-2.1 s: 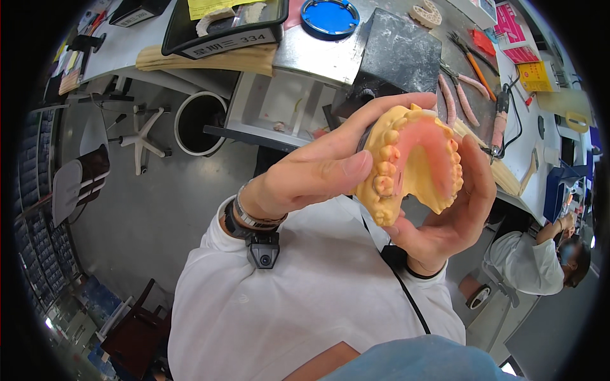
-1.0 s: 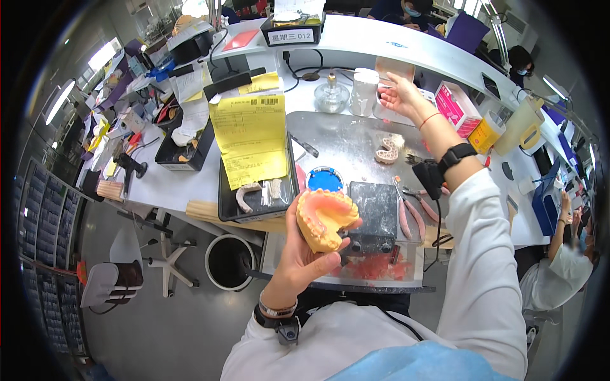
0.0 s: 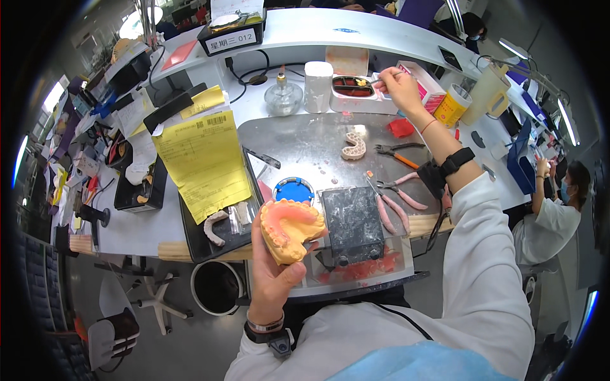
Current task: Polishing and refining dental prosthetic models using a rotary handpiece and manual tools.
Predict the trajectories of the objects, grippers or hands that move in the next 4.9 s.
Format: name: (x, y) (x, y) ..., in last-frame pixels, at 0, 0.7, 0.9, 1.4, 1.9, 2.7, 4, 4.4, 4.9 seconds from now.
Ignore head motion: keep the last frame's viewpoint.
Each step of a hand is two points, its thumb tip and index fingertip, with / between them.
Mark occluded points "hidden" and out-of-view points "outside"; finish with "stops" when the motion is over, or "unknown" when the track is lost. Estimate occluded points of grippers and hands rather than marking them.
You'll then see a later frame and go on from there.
yellow upper dental model with pink denture: (290, 229) (283, 231) (283, 230) (302, 217) (326, 201) (332, 202) (325, 215) (279, 243) (253, 262)
metal wax spatula: (372, 84) (375, 84) (378, 84) (394, 90) (409, 140) (422, 173) (384, 62) (314, 62) hidden
left hand: (305, 263)/(274, 203) (299, 266)/(267, 206) (301, 263)/(267, 206) (327, 249)/(276, 191) (354, 226)/(301, 176) (359, 229)/(308, 174) (346, 257)/(303, 186) (289, 284)/(264, 212) (227, 290)/(235, 233)
right hand: (383, 72)/(378, 76) (384, 73)/(383, 80) (386, 72)/(385, 79) (411, 83)/(403, 88) (460, 125)/(439, 129) (488, 153)/(460, 155) (424, 58)/(410, 56) (338, 50)/(332, 56) (349, 57)/(354, 63)

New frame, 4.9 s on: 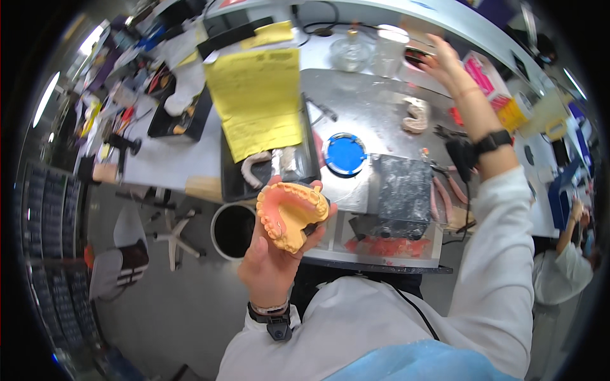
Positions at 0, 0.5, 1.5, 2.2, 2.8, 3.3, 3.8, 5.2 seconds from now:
yellow upper dental model with pink denture: (290, 213) (240, 237) (227, 251) (194, 257) (190, 255) (195, 253) (195, 255) (169, 269)
black tray 280 with white form: (180, 116) (180, 116) (180, 116) (169, 130) (182, 154) (191, 166) stops
yellow lower dental model: (189, 112) (189, 112) (189, 112) (184, 122) (194, 147) (221, 156) (212, 158) (191, 147)
white horseshoe-shaped plaster model: (253, 169) (247, 174) (280, 155) (288, 158) stops
left hand: (257, 238)/(275, 179) (205, 258)/(221, 208) (200, 267)/(211, 224) (173, 275)/(182, 235) (172, 270)/(179, 240) (175, 268)/(183, 235) (176, 270)/(182, 236) (153, 309)/(143, 250)
right hand: (419, 31)/(422, 39) (263, 159)/(265, 149) (297, 142)/(297, 128) (199, 132)/(199, 121) (212, 154)/(209, 151) (226, 163)/(220, 142) (225, 155)/(212, 149) (200, 148)/(201, 137)

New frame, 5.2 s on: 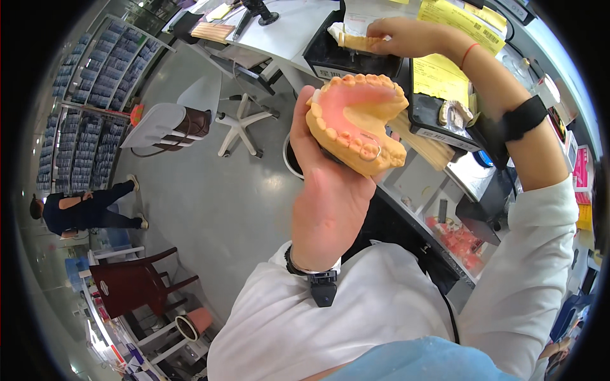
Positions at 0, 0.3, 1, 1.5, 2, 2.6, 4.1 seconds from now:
yellow upper dental model with pink denture: (357, 122) (387, 141) (477, 192) (484, 220) (484, 227) (490, 249) (485, 230)
yellow lower dental model: (362, 43) (392, 26) (520, 199) (529, 208) (507, 281) (492, 271) (488, 265)
left hand: (311, 153)/(302, 85) (337, 206)/(327, 85) (467, 201)/(462, 131) (481, 230)/(483, 167) (484, 223)/(492, 187) (465, 316)/(509, 215) (473, 269)/(498, 204)
right hand: (374, 49)/(375, 41) (399, 33)/(396, 32) (519, 228)/(529, 210) (515, 217)/(549, 202) (498, 303)/(530, 243) (478, 287)/(518, 243) (503, 279)/(505, 240)

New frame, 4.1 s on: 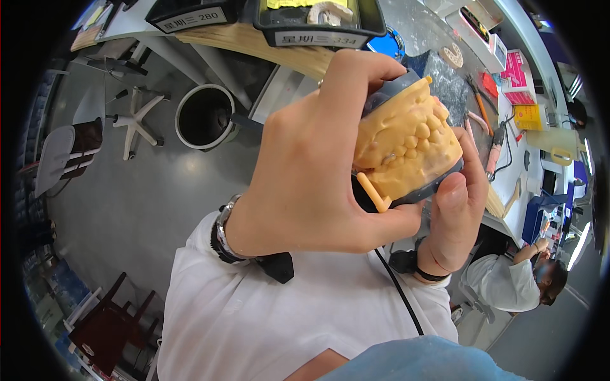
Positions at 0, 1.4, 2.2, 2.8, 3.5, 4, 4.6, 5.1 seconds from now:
yellow upper dental model with pink denture: (396, 122) outside outside outside outside hidden hidden hidden
black tray 280 with white form: (193, 11) (193, 11) outside outside outside outside stops
yellow lower dental model: (417, 168) outside outside outside outside hidden hidden hidden
white dental model with clear appliance: (453, 55) (453, 55) (453, 55) (453, 55) (453, 55) (453, 55) (449, 55) (500, 162)
left hand: (397, 181)/(398, 70) (195, 13)/outside (193, 32)/(175, 19) (147, 24)/(140, 18) (159, 1)/outside outside (400, 103)/(402, 96) (435, 187)/(463, 126)
right hand: (450, 182)/(435, 132) outside (412, 6)/outside (528, 210)/(541, 193) (498, 216)/(513, 197) (481, 161)/(489, 152) (438, 60)/(449, 48) (504, 140)/(469, 150)

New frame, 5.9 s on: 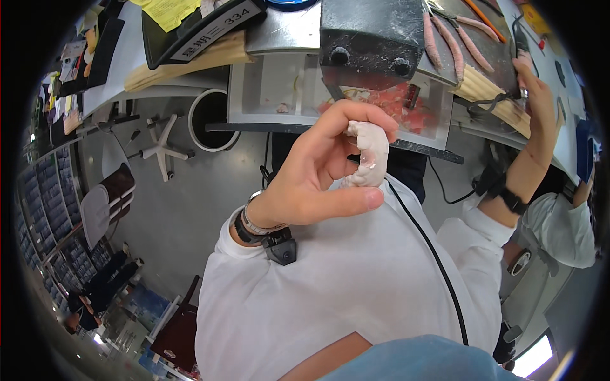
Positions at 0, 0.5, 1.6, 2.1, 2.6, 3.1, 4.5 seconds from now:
white dental model with clear appliance: (369, 154) (372, 157) (387, 149) (389, 146) (386, 148) (382, 150) (388, 149)
pink rotary handpiece: (523, 65) (500, 202) (451, 195) (452, 191) (450, 194) (447, 195) (473, 194)
left hand: (381, 199)/(386, 115) (360, 123)/(397, 137) (370, 113)/(410, 129) (373, 116)/(410, 130) (372, 122)/(408, 128) (369, 127)/(403, 130) (397, 165)/(373, 128)
right hand: (515, 70)/(518, 88) (515, 233)/(510, 182) (448, 188)/(463, 184) (456, 188)/(464, 184) (455, 194)/(461, 186) (452, 196)/(455, 188) (474, 179)/(478, 170)

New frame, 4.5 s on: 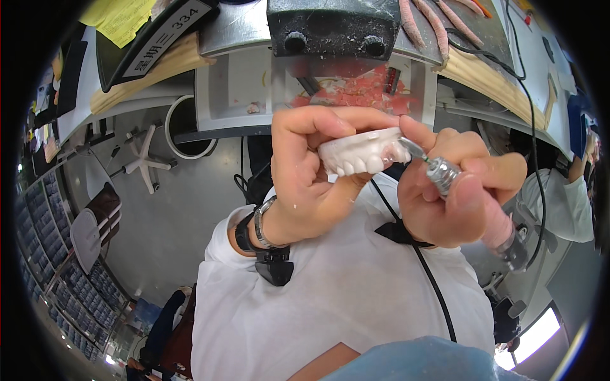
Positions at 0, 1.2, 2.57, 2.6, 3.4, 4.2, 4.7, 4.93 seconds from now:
white dental model with clear appliance: (364, 152) (388, 165) (386, 165) (386, 165) (383, 163) stops
pink rotary handpiece: (477, 207) (474, 224) (482, 218) (482, 219) (478, 219) (479, 225) (475, 222) (475, 220)
left hand: (379, 163)/(345, 125) (411, 180)/(369, 153) (399, 180)/(362, 148) (399, 180)/(360, 149) (399, 174)/(355, 148) (401, 179)/(355, 151) (404, 179)/(356, 149) (402, 175)/(351, 148)
right hand: (473, 177)/(477, 165) (479, 212)/(476, 193) (483, 203)/(476, 186) (482, 203)/(475, 185) (481, 198)/(473, 183) (484, 209)/(477, 192) (483, 205)/(477, 188) (476, 198)/(474, 188)

